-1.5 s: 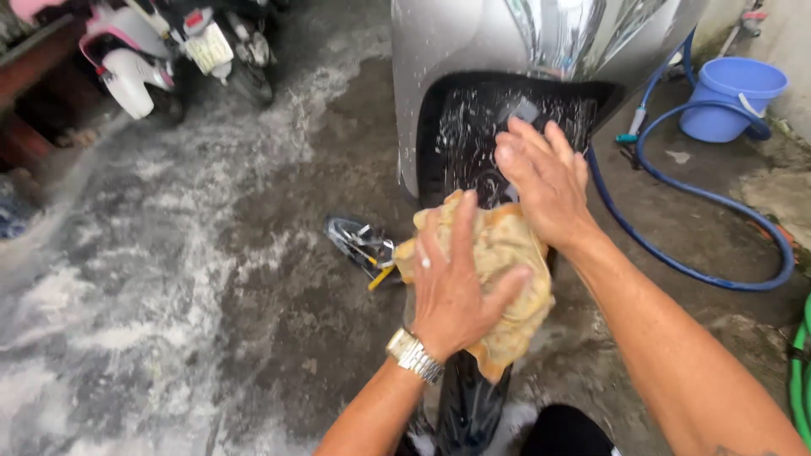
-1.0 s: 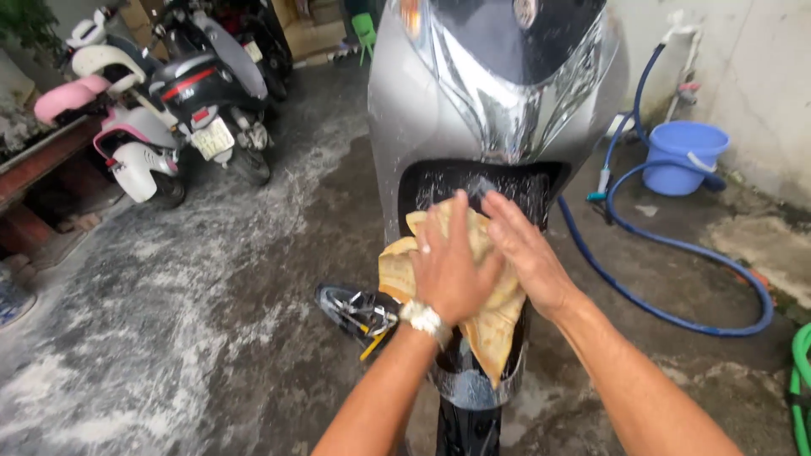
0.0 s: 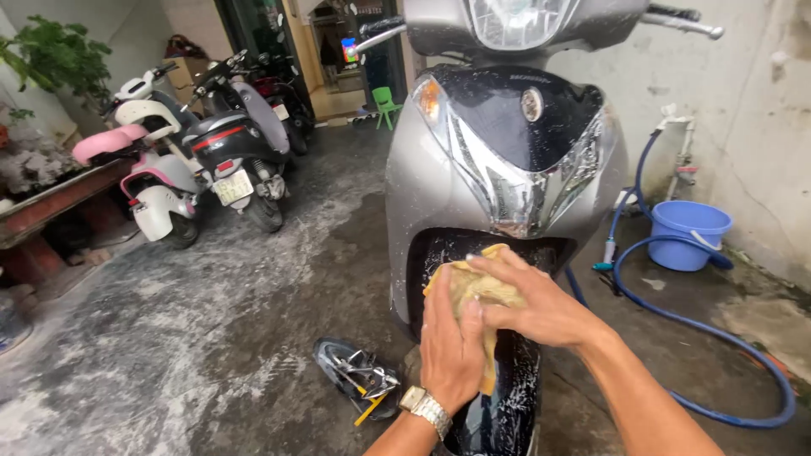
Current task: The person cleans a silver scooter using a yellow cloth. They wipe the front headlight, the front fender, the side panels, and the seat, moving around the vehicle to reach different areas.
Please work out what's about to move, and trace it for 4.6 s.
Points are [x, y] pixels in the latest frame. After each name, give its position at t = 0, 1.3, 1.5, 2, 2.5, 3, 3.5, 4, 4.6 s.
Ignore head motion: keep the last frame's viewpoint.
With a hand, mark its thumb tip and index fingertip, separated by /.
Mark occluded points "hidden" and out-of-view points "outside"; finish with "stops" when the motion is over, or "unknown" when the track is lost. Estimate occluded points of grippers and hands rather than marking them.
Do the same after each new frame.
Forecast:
yellow cloth: [479, 298] [541, 311] [539, 280] [558, 212] [489, 178] [481, 115] [474, 84] outside [407, 73]
left hand: [469, 304]/[445, 269] [528, 345]/[506, 289] [525, 335]/[499, 286] [515, 330]/[478, 283] [501, 313]/[487, 268] [435, 98]/[419, 88] [431, 59]/[402, 73] [413, 66]/[399, 97] [381, 61]/[384, 90]
right hand: [483, 316]/[470, 261] [554, 319]/[561, 297] [559, 282]/[555, 266] [560, 202]/[574, 193] [478, 182]/[497, 164] [475, 120]/[489, 96] [476, 85]/[497, 60] outside [400, 77]/[424, 63]

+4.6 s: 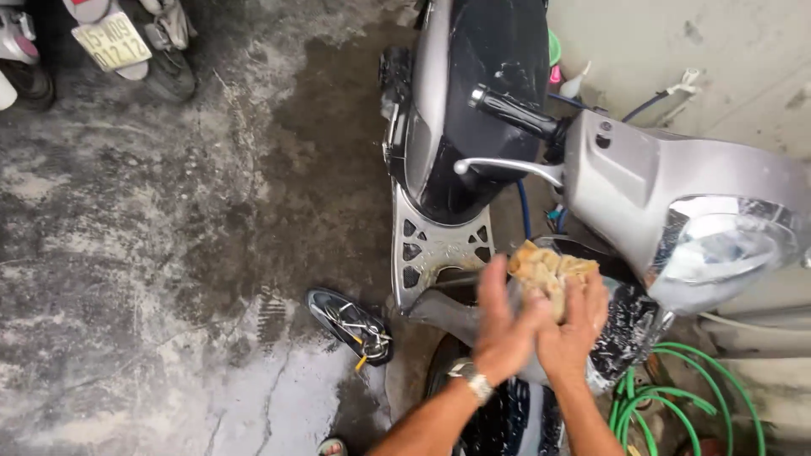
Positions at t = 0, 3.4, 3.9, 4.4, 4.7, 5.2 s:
yellow cloth: [550, 279] hidden [433, 309] [448, 305] [462, 291] [540, 184]

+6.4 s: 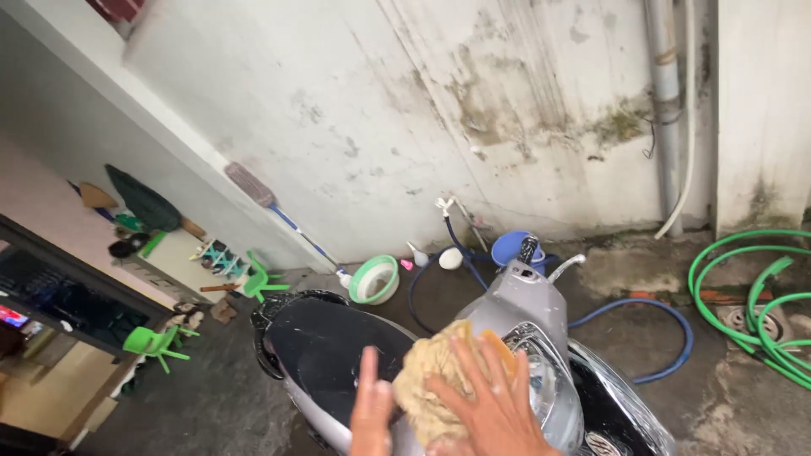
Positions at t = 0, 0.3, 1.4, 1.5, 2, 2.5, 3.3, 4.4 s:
yellow cloth: [444, 380] [484, 344] [469, 364] [470, 398] [467, 370] [465, 377] [472, 387] [491, 311]
left hand: [395, 389]/[386, 352] [423, 400]/[405, 365] [414, 396]/[412, 386] [417, 401]/[408, 390] [449, 449]/[402, 396] outside/[379, 407] outside/[379, 413] outside/[388, 412]
right hand: [432, 447]/[431, 378] [469, 339]/[476, 303] [432, 372]/[448, 331] [435, 401]/[439, 351] [436, 366]/[455, 324] [437, 374]/[459, 337] [457, 394]/[466, 352] [450, 311]/[470, 302]

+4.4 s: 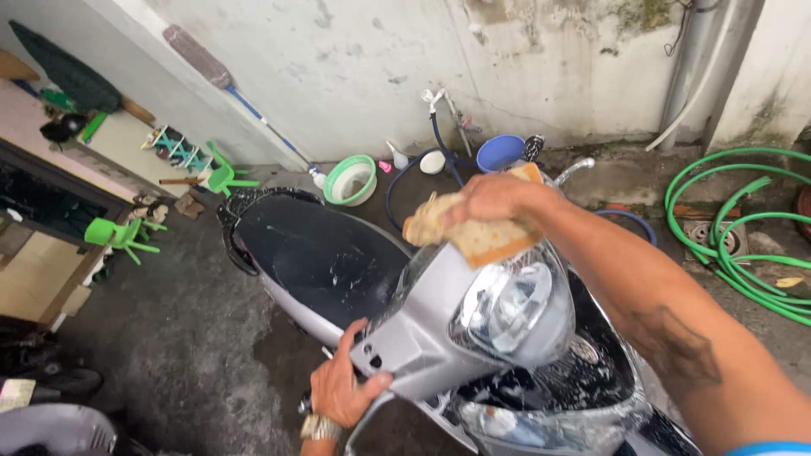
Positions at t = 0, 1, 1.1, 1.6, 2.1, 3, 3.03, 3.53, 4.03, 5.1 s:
yellow cloth: [482, 225] [573, 358] [560, 384] [542, 385] [545, 374] [548, 387] [561, 381] [480, 403] [504, 438] [470, 443]
left hand: [389, 375]/[363, 323] [361, 336]/[368, 322] [360, 341]/[365, 322] [381, 380]/[326, 339] [400, 379]/[340, 336] [399, 375]/[331, 338] [398, 376]/[331, 339] outside/[415, 426] [477, 437]/[458, 418] [459, 423]/[464, 389]
right hand: [437, 224]/[458, 214] [555, 369]/[566, 365] [537, 397]/[561, 398] [521, 402]/[557, 396] [530, 375]/[574, 371] [539, 408]/[565, 377] [545, 396]/[580, 375] [480, 428]/[500, 387] outside/[442, 417] [473, 418]/[465, 378]

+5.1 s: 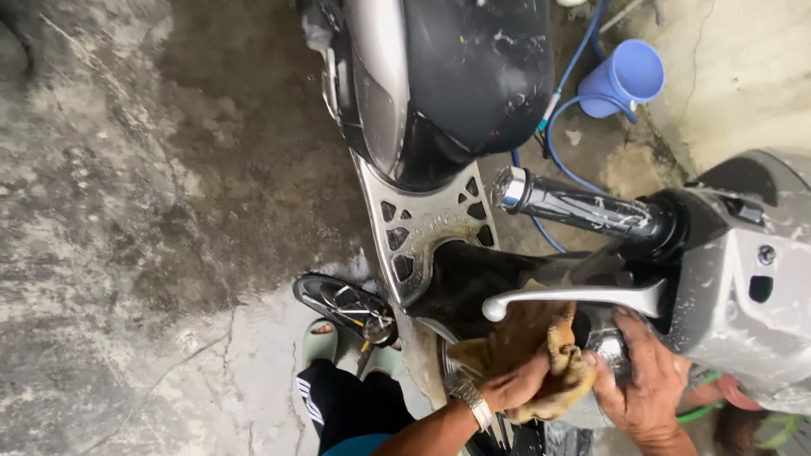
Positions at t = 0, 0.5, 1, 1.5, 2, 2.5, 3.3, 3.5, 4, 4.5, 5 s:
yellow cloth: [532, 355] [535, 352] [492, 327] [522, 367] [487, 347] [461, 333] [570, 311] [604, 327] [681, 274] outside [703, 260]
left hand: [551, 338]/[560, 303] [538, 354]/[546, 303] [517, 321]/[516, 295] [565, 369]/[547, 329] [467, 328]/[455, 316] [465, 322]/[450, 311] [623, 279]/[591, 251] [745, 276]/[694, 218] [787, 319]/outside outside [770, 228]/[803, 186]
right hand: [590, 358]/[617, 319] [596, 365]/[611, 319] [591, 352]/[610, 311] [589, 352]/[612, 310] [586, 348]/[612, 307] [586, 347]/[609, 310] [583, 331]/[606, 303] [600, 329]/[622, 298] outside outside outside

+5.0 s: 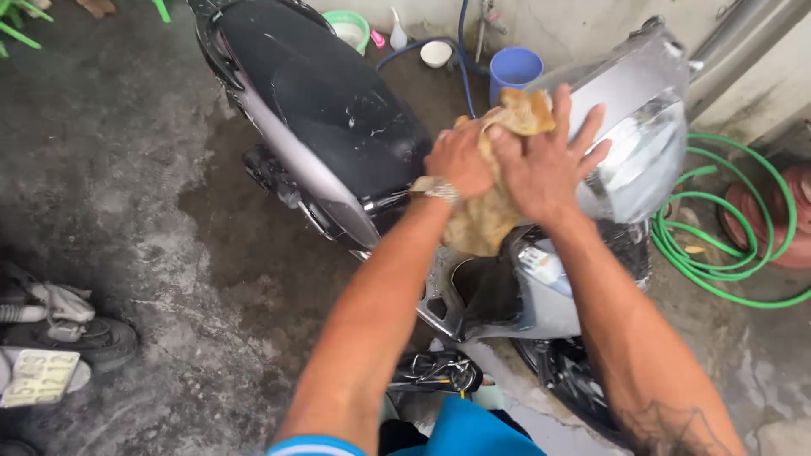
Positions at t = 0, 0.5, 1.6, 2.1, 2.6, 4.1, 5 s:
yellow cloth: [492, 177] [480, 164] [482, 180] [498, 149] [521, 106] [481, 143] [472, 153]
left hand: [496, 144]/[498, 115] [483, 170]/[491, 118] [504, 167]/[520, 166] unknown
right hand: [489, 132]/[526, 98] [495, 141]/[523, 110] [479, 134]/[508, 108] [486, 109]/[537, 93] [463, 118]/[530, 116] [456, 126]/[536, 120] [456, 123]/[536, 128]

